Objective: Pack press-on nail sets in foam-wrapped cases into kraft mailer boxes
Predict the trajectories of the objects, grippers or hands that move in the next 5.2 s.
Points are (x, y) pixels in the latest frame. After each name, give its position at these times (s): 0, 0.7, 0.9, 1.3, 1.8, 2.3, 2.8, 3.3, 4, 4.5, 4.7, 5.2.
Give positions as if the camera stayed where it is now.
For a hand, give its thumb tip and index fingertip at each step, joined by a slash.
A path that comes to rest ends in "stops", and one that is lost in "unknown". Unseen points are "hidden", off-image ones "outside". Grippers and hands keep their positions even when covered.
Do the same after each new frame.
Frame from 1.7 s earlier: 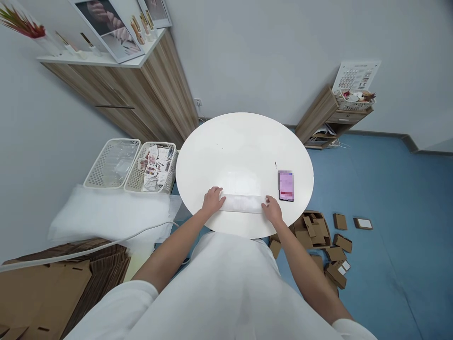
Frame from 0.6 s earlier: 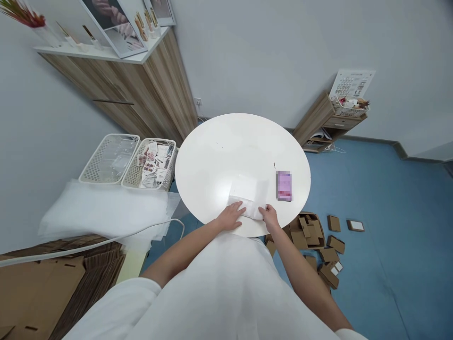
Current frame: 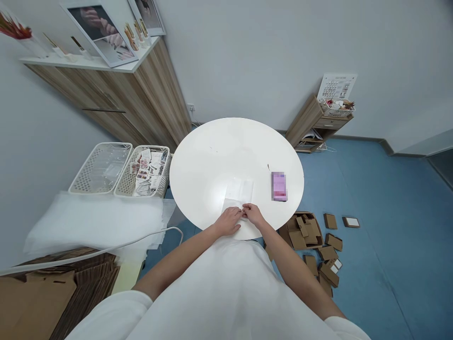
left hand: (239, 227)/(245, 215) (233, 231)/(239, 217) (227, 221)/(219, 208) (227, 211)/(217, 205) (229, 210)/(226, 208) (234, 220)/(235, 213) (236, 230)/(241, 217) (238, 238)/(244, 217) (230, 223)/(236, 208) (230, 221)/(239, 207) (231, 224)/(239, 209) (236, 223)/(238, 214)
right hand: (244, 210)/(242, 206) (243, 219)/(244, 204) (242, 219)/(243, 204) (241, 218)/(242, 204) (239, 219)/(240, 205) (236, 219)/(236, 205) (240, 219)/(237, 205) (233, 208)/(238, 205) (239, 206)/(238, 205) (240, 211)/(237, 206) (243, 215)/(238, 206) (242, 222)/(237, 214)

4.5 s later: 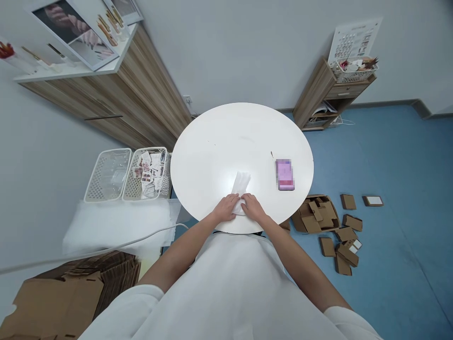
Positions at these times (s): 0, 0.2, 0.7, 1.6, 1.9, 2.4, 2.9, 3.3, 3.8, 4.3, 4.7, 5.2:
white foam-wrapped nail case: (239, 195) (239, 199) (240, 204) (239, 194) (240, 194) (238, 195) (234, 193) (198, 181) (186, 172) stops
left hand: (234, 215)/(242, 200) (235, 218)/(242, 202) (239, 218)/(241, 208) (235, 199)/(232, 193) (233, 196)/(225, 191) (233, 197)/(228, 194) (228, 199)/(222, 192) (193, 191)/(189, 182) (182, 184)/(177, 175) (186, 208)/(190, 203) (184, 212)/(187, 206) (135, 277)/(130, 275)
right hand: (244, 204)/(240, 199) (246, 208)/(241, 199) (246, 215)/(240, 208) (242, 199)/(244, 197) (245, 197)/(251, 190) (249, 199)/(250, 192) (236, 198)/(236, 188) (198, 186)/(202, 178) (186, 176)/(191, 168) (201, 207)/(205, 203) (204, 204)/(207, 202) (164, 242)/(168, 240)

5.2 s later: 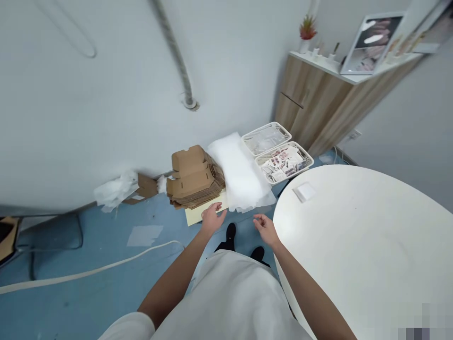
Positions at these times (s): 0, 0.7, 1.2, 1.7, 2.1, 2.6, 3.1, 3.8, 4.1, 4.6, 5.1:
kraft cardboard mailer box: (191, 172) (191, 176) (193, 175) (193, 174) (193, 172) (188, 171) (191, 170) (217, 182) (248, 199) (316, 264) (332, 272)
left hand: (226, 211)/(223, 205) (188, 204)/(190, 196) (183, 194)/(185, 200) (180, 190)/(182, 194) (177, 189)/(181, 192) (172, 192)/(177, 194) (174, 206)/(177, 205) (191, 198)/(196, 199) (219, 205)/(224, 200) (281, 242)/(286, 238) (298, 252)/(304, 248)
right hand: (255, 220)/(254, 219) (211, 183)/(214, 176) (213, 179)/(214, 177) (212, 174)/(215, 171) (210, 185)/(216, 171) (198, 174)/(210, 165) (199, 168)/(202, 162) (227, 192)/(236, 187) (262, 226)/(273, 220) (337, 320)/(354, 316) (353, 332)/(357, 322)

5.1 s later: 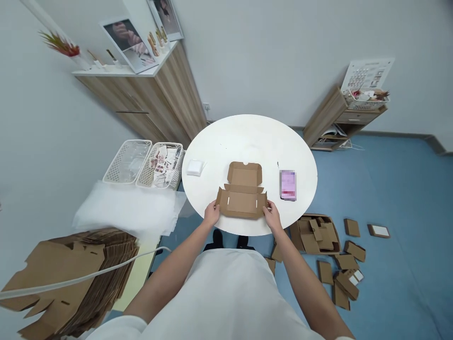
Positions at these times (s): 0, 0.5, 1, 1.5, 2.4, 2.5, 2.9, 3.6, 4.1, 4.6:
left hand: (219, 206)/(222, 200) (222, 203)/(215, 198) (225, 206)/(222, 208) (228, 204)/(225, 207) (230, 204)/(228, 206) (230, 204)/(228, 206) (231, 204)/(228, 205) (221, 206)/(217, 205) (221, 203)/(221, 197) (224, 198)/(225, 196)
right hand: (265, 207)/(265, 200) (265, 209)/(271, 199) (263, 198)/(263, 189) (258, 189)/(256, 181) (248, 200)/(253, 184) (247, 201)/(252, 185) (246, 208)/(252, 188) (246, 209)/(251, 185) (245, 212)/(248, 187) (243, 214)/(247, 187)

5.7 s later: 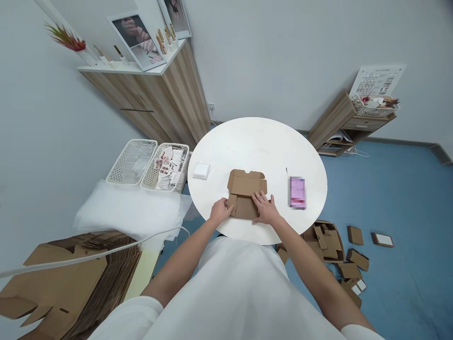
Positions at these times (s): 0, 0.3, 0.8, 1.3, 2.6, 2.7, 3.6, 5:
kraft cardboard mailer box: (246, 195) (245, 196) (246, 196) (246, 196) (249, 197) (249, 199) (253, 199) (255, 194)
left hand: (231, 207)/(229, 203) (228, 208)/(229, 203) (235, 209)/(230, 203) (232, 224)/(236, 193) (235, 225)/(242, 194) (236, 226)/(243, 195) (240, 227)/(246, 198) (237, 207)/(232, 201)

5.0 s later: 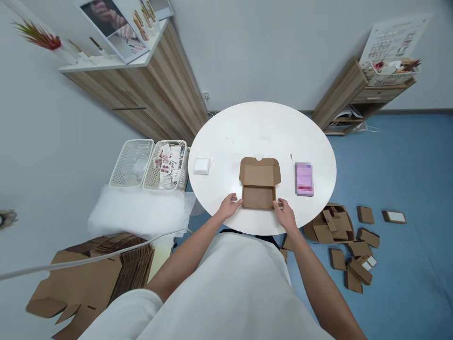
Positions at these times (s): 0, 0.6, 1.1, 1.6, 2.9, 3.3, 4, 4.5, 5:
white foam-wrapped nail case: (202, 165) (202, 165) (202, 165) (202, 165) (206, 168) (208, 173) (252, 187) (256, 178) (255, 180)
kraft cardboard mailer box: (258, 185) (258, 181) (257, 168) stops
left hand: (241, 200)/(236, 194) (238, 195)/(244, 194) (237, 184)/(238, 183) (233, 192)/(232, 192) (200, 171)/(201, 165) (203, 175)/(205, 168) (250, 184)/(251, 174) (254, 184)/(256, 176) (255, 187)/(251, 178)
right hand: (275, 202)/(278, 199) (281, 198)/(275, 197) (277, 186)/(273, 185) (275, 199)/(277, 195) (207, 168)/(214, 164) (210, 177)/(220, 168) (259, 185)/(259, 182) (261, 179)/(264, 175) (262, 181)/(263, 176)

